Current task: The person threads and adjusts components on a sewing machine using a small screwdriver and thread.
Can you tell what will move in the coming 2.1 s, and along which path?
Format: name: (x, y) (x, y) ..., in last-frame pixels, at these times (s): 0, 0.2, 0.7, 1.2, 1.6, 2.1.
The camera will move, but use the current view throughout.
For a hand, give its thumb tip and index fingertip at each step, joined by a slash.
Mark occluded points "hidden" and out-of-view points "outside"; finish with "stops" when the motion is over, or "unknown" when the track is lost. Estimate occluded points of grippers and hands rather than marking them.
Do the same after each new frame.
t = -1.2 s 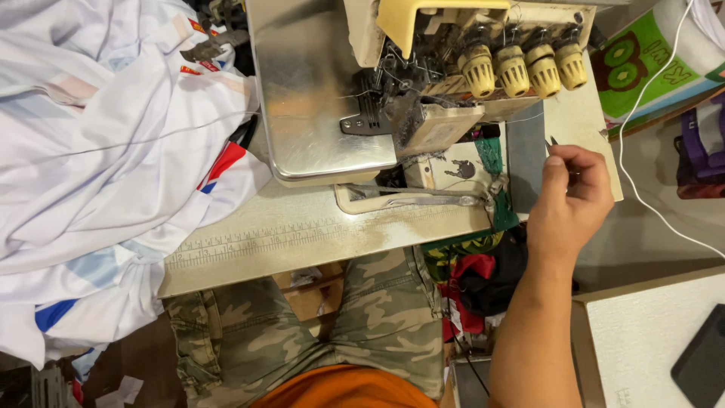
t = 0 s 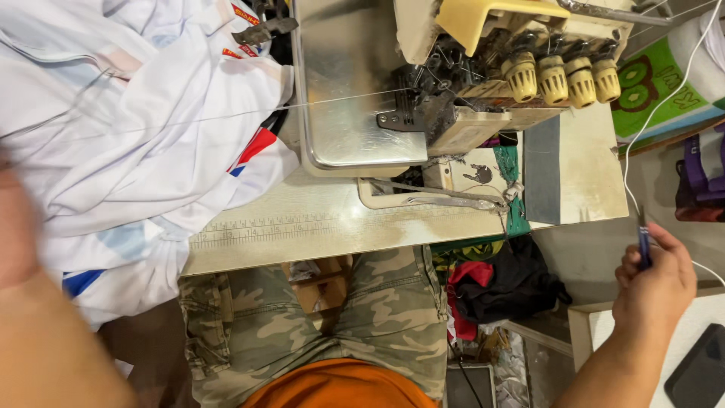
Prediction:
dark blue thread snips: (643, 241) (691, 240) (339, 216) (307, 218) (592, 175) hidden
left hand: outside (0, 195)/(6, 212) (125, 266)/(119, 231) (128, 303)/(137, 284) outside/(108, 378) (191, 351)/(192, 328)
right hand: (646, 251)/(649, 228) (691, 250)/(689, 236) (331, 222)/(332, 195) (300, 225)/(299, 201) (589, 176)/(593, 163) (500, 138)/(503, 127)

